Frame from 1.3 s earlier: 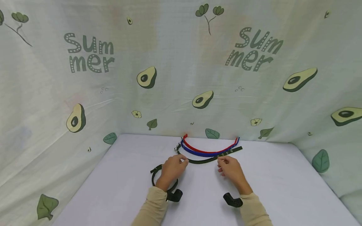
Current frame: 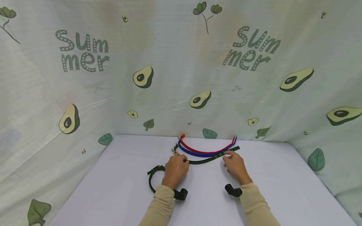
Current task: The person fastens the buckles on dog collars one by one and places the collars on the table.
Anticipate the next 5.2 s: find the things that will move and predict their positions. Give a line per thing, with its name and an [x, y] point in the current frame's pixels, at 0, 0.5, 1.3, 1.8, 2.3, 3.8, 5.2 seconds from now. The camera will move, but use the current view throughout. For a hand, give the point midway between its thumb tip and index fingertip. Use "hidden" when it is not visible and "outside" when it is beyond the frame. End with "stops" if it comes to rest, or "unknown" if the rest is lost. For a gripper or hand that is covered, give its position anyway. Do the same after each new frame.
dark green dog collar: [203, 161] [203, 161] [203, 161] [204, 165] [205, 165] [199, 174] [200, 177]
left hand: [188, 162] [190, 163] [192, 165] [191, 167] [190, 166] [180, 153] [192, 151]
right hand: [227, 157] [227, 155] [227, 154] [227, 159] [230, 159] [219, 160] [213, 161]

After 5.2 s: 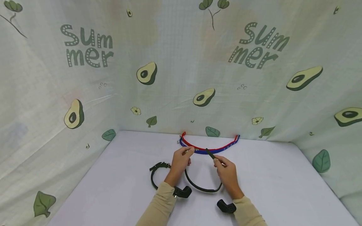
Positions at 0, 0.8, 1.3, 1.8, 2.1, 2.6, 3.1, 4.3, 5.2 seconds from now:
left hand: [195, 149] [199, 151] [202, 153] [209, 157] [210, 156] [207, 152] [206, 152] [214, 163] [212, 159]
right hand: [216, 160] [210, 161] [211, 161] [210, 158] [209, 159] [211, 161] [213, 162] [222, 155] [221, 154]

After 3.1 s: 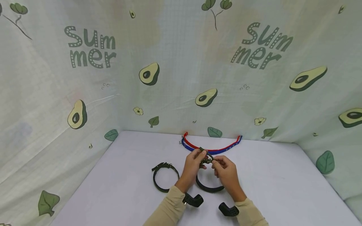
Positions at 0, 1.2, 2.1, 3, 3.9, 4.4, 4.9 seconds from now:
left hand: [208, 153] [216, 163] [214, 159] [215, 160] [211, 158] stops
right hand: [215, 162] [224, 155] [223, 155] [221, 159] [218, 160] [217, 159] [212, 160]

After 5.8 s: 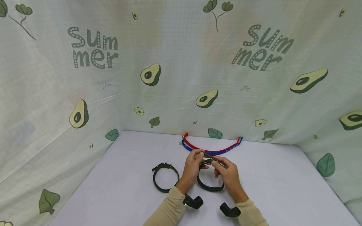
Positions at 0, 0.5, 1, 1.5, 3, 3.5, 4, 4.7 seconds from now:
left hand: [205, 154] [202, 152] [203, 153] [214, 161] stops

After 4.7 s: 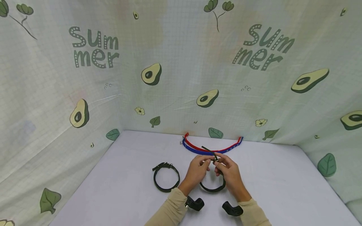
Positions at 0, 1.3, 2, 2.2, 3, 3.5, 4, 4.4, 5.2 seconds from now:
dark green dog collar: [212, 174] [211, 176] [211, 175] [211, 176] [212, 179] [211, 181] [211, 181] [211, 181] [209, 178]
right hand: [217, 159] [218, 164] [220, 161] [221, 161] [220, 158] [222, 156] [224, 158] [221, 159] [225, 156]

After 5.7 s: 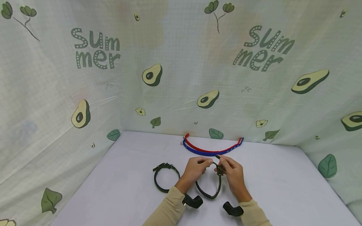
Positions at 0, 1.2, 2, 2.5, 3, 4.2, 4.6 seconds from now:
dark green dog collar: [208, 180] [209, 178] [205, 175] [205, 175] [203, 179] [198, 185] [198, 186]
left hand: [214, 163] [211, 161] [201, 160] [199, 165] [196, 170] [193, 176] [193, 175]
right hand: [222, 159] [212, 163] [217, 173] [217, 173] [215, 176] [210, 183] [209, 185]

